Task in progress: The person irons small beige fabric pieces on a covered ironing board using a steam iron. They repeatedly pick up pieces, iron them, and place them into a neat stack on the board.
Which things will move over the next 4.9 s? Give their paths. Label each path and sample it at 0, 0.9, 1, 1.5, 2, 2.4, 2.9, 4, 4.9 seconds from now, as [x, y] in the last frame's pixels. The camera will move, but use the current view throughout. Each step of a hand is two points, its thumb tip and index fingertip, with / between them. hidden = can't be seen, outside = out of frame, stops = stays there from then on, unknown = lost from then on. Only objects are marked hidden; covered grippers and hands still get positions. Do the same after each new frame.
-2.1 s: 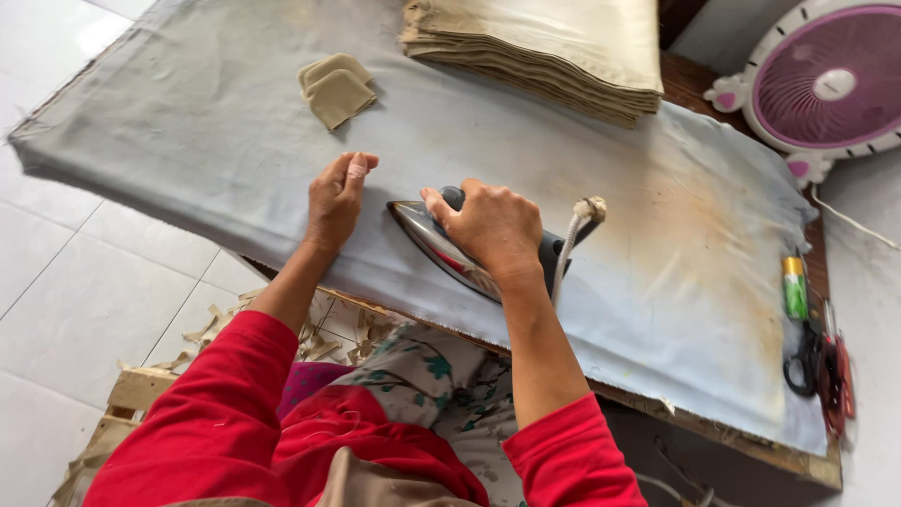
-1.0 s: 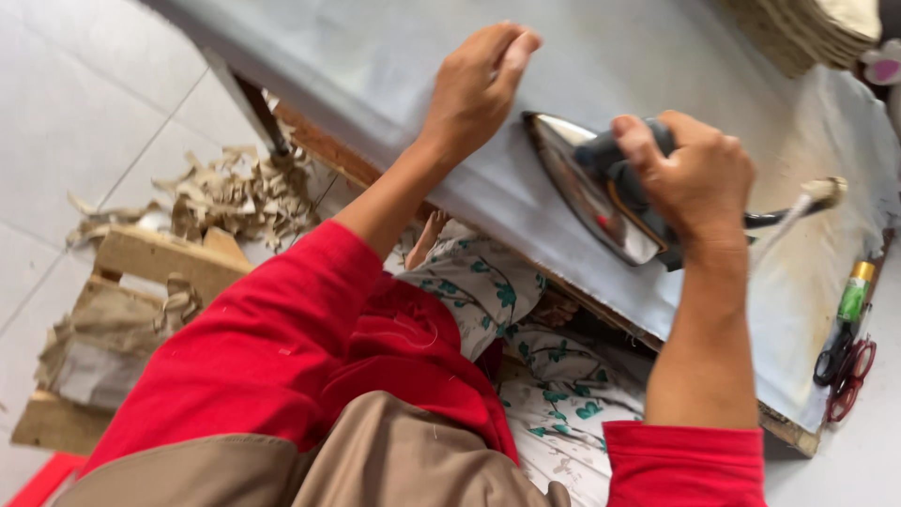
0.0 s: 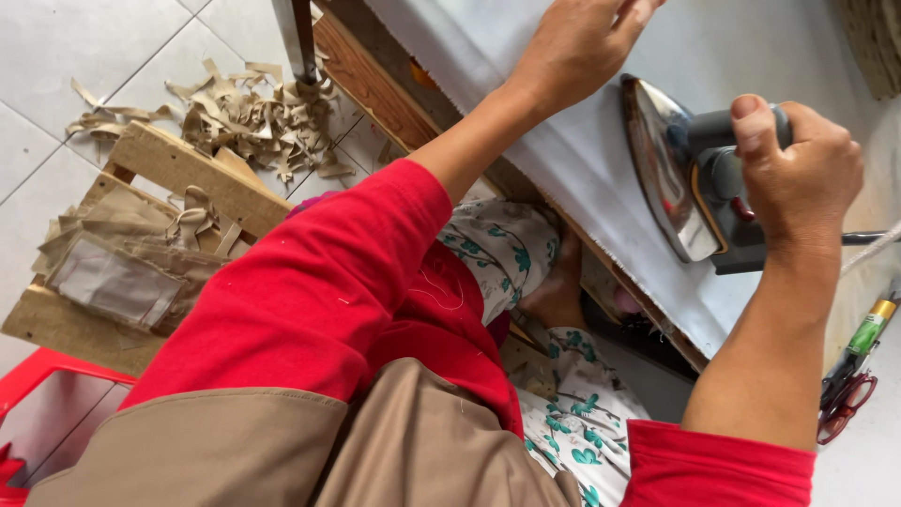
steam iron: [697, 176] [698, 178] [707, 178] [726, 209] [708, 214] [709, 245] [799, 236] [808, 247] [813, 247]
small beige fabric piece: hidden hidden hidden [654, 164] [654, 164] [654, 164] [703, 127] hidden hidden
stack of small beige fabric pieces: outside outside outside outside outside outside outside outside [701, 32]
left hand: outside/[643, 10] outside/[650, 6] outside/[657, 2] [652, 14]/[656, 14] [723, 60]/[718, 72] [700, 78]/[686, 100] [708, 87]/[720, 89] outside outside
right hand: [746, 102]/[764, 160] [736, 95]/[750, 138] [741, 94]/[766, 158] [765, 146]/[770, 183] [738, 183]/[764, 227] [753, 232]/[765, 266] [865, 201]/[844, 245] [876, 195]/[856, 234] [873, 198]/[847, 248]

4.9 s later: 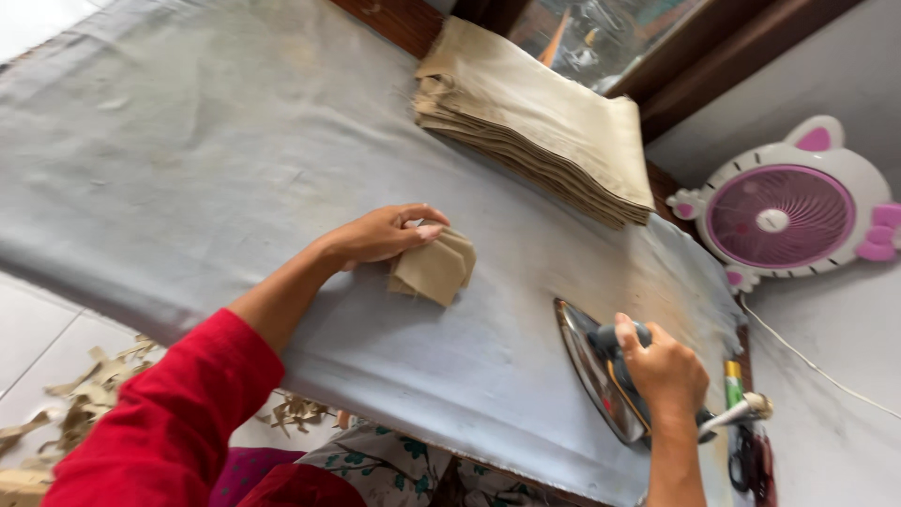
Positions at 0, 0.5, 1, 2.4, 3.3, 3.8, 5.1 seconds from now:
steam iron: [608, 370] [610, 369] [620, 371] [697, 322] stops
stack of small beige fabric pieces: [434, 266] [436, 305] [432, 304] [435, 302] [484, 311] [470, 312] [427, 210]
left hand: [438, 230]/[449, 232] [448, 292]/[454, 271] [450, 282]/[452, 270] [451, 279]/[454, 263] [449, 318]/[477, 276] [450, 320]/[448, 295] [408, 204]/[420, 184]
right hand: [623, 320]/[639, 356] [621, 322]/[632, 344] [621, 325]/[637, 357] [624, 261]/[623, 258] [501, 341]/[509, 329] [444, 340]/[495, 284] [477, 254]/[486, 238]

